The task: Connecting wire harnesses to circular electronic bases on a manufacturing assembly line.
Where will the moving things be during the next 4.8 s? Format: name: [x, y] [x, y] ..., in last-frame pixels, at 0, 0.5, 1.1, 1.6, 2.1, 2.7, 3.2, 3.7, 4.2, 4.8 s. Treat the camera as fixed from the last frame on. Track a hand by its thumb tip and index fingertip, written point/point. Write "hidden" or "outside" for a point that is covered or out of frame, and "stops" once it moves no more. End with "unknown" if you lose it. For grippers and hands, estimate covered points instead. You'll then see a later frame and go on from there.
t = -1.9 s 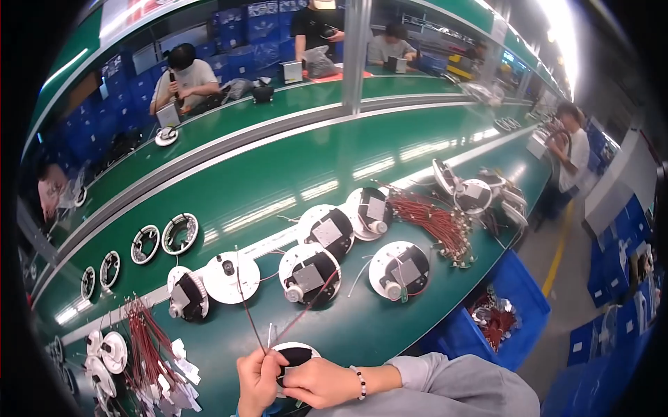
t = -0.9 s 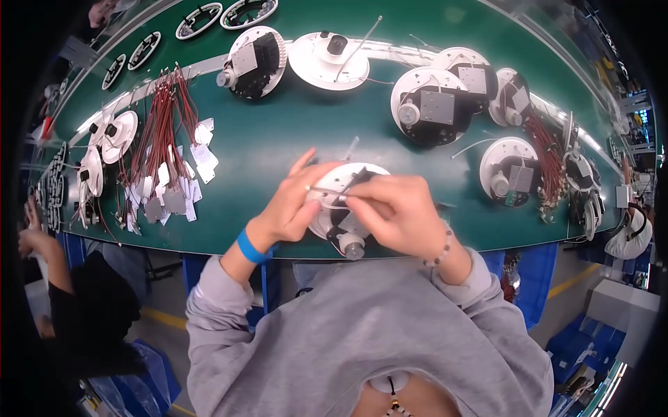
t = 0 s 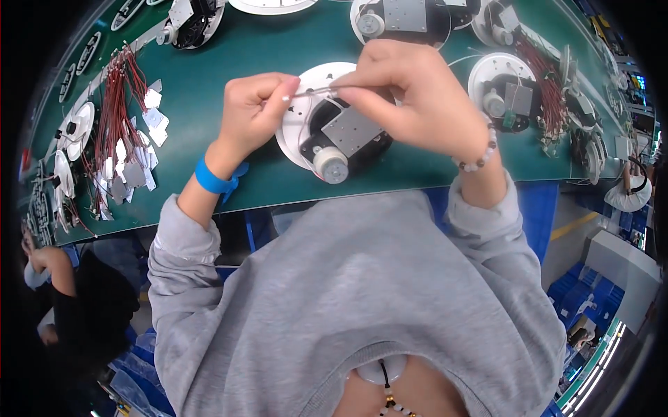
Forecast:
white circular base with black motor assembly: [334, 119] [338, 113] [347, 112] [344, 109] [344, 110] [347, 111] [347, 104] [347, 103] [350, 102] [346, 129]
red and black wire harness: [332, 91] [357, 80] [360, 85] [349, 90] [340, 88] [339, 94] [337, 85] [335, 84] [332, 84] [290, 99]
left hand: [298, 76]/[281, 99] [303, 78]/[276, 113] [312, 79]/[285, 110] [312, 75]/[287, 107] [311, 82]/[293, 112] [313, 88]/[319, 102] [314, 85]/[317, 103] [317, 87]/[319, 101] [311, 86]/[312, 58] [210, 104]/[214, 104]
right hand: [356, 92]/[345, 84] [379, 85]/[375, 79] [386, 90]/[384, 88] [370, 101]/[368, 90] [360, 90]/[366, 85] [342, 85]/[342, 78] [354, 88]/[356, 79] [347, 88]/[349, 82] [350, 79]/[348, 71] [342, 84]/[337, 91]

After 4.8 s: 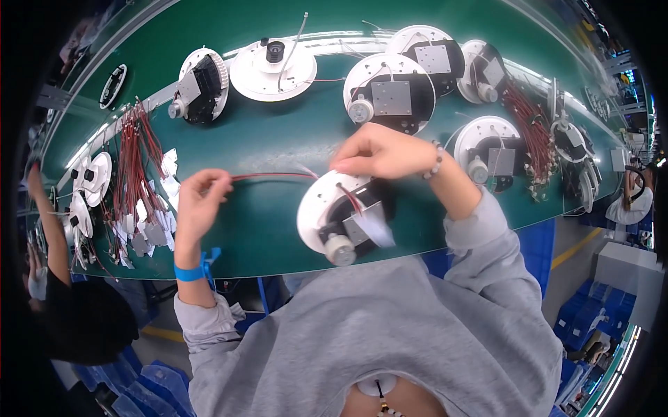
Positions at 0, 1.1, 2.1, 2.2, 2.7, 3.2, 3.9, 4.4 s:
white circular base with black motor assembly: [344, 214] [157, 209] [99, 230] [99, 238] [105, 239] stops
left hand: [227, 179]/[230, 177] [149, 244]/[145, 238] [119, 245]/[108, 245] [118, 256]/[103, 252] [252, 272]/[249, 257] [280, 321]/[286, 319] [272, 336]/[276, 331] [276, 341]/[279, 336]
right hand: [340, 170]/[337, 174] [355, 153]/[352, 162] [366, 192]/[363, 195] [401, 245]/[400, 244] [445, 321]/[439, 320] [436, 309]/[432, 308] [430, 290]/[426, 290] [424, 288]/[420, 288]

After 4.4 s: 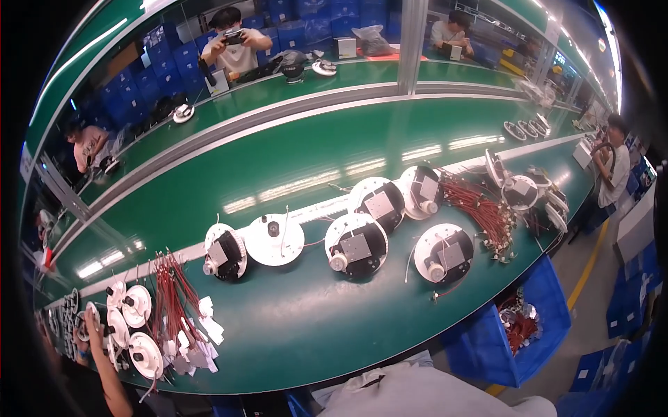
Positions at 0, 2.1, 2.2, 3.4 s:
left hand: outside [314, 404]/[311, 399] [315, 402]/[312, 397] [311, 396]/[318, 388]
right hand: [446, 375]/[442, 376] [436, 381]/[435, 382] [436, 379]/[436, 380] [458, 353]/[458, 350]

